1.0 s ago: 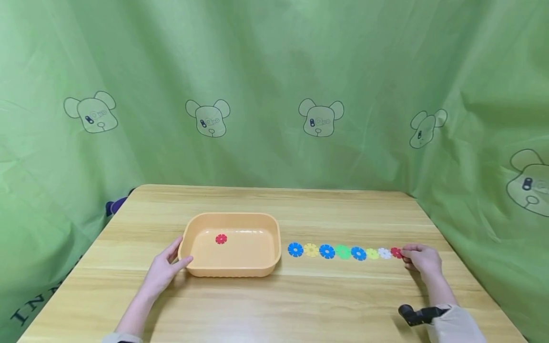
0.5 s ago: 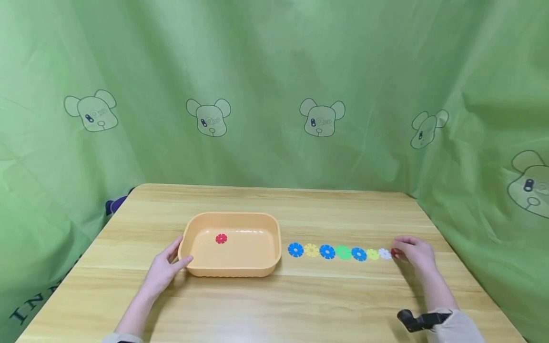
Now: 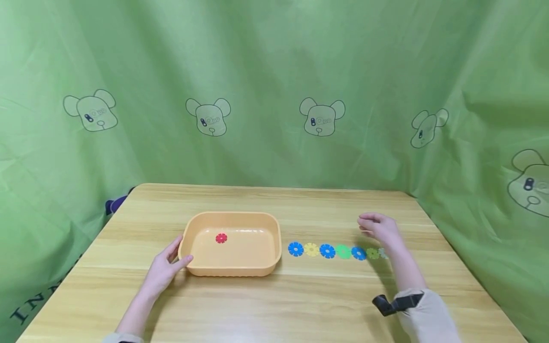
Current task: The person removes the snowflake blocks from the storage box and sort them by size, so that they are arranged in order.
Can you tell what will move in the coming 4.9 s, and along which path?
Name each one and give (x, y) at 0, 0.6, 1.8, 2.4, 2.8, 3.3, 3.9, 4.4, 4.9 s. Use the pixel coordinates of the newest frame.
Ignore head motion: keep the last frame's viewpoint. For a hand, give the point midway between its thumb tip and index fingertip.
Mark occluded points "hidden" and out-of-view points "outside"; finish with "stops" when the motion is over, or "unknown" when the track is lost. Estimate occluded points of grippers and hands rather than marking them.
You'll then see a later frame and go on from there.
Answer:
right hand: (371, 217) (312, 208) (235, 225) (234, 235) (232, 242) (233, 247) (239, 241) (232, 246) (237, 244)

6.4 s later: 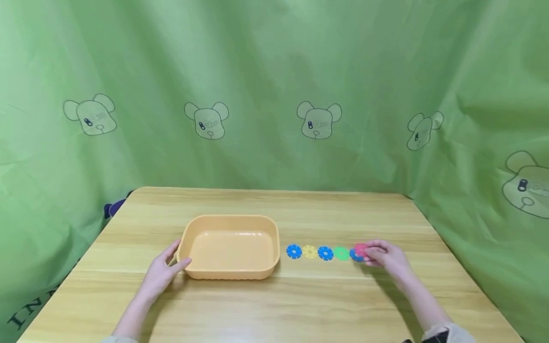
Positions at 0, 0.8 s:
pinkish-red snowflake block: (362, 251) (410, 254)
right hand: (375, 246) (422, 251)

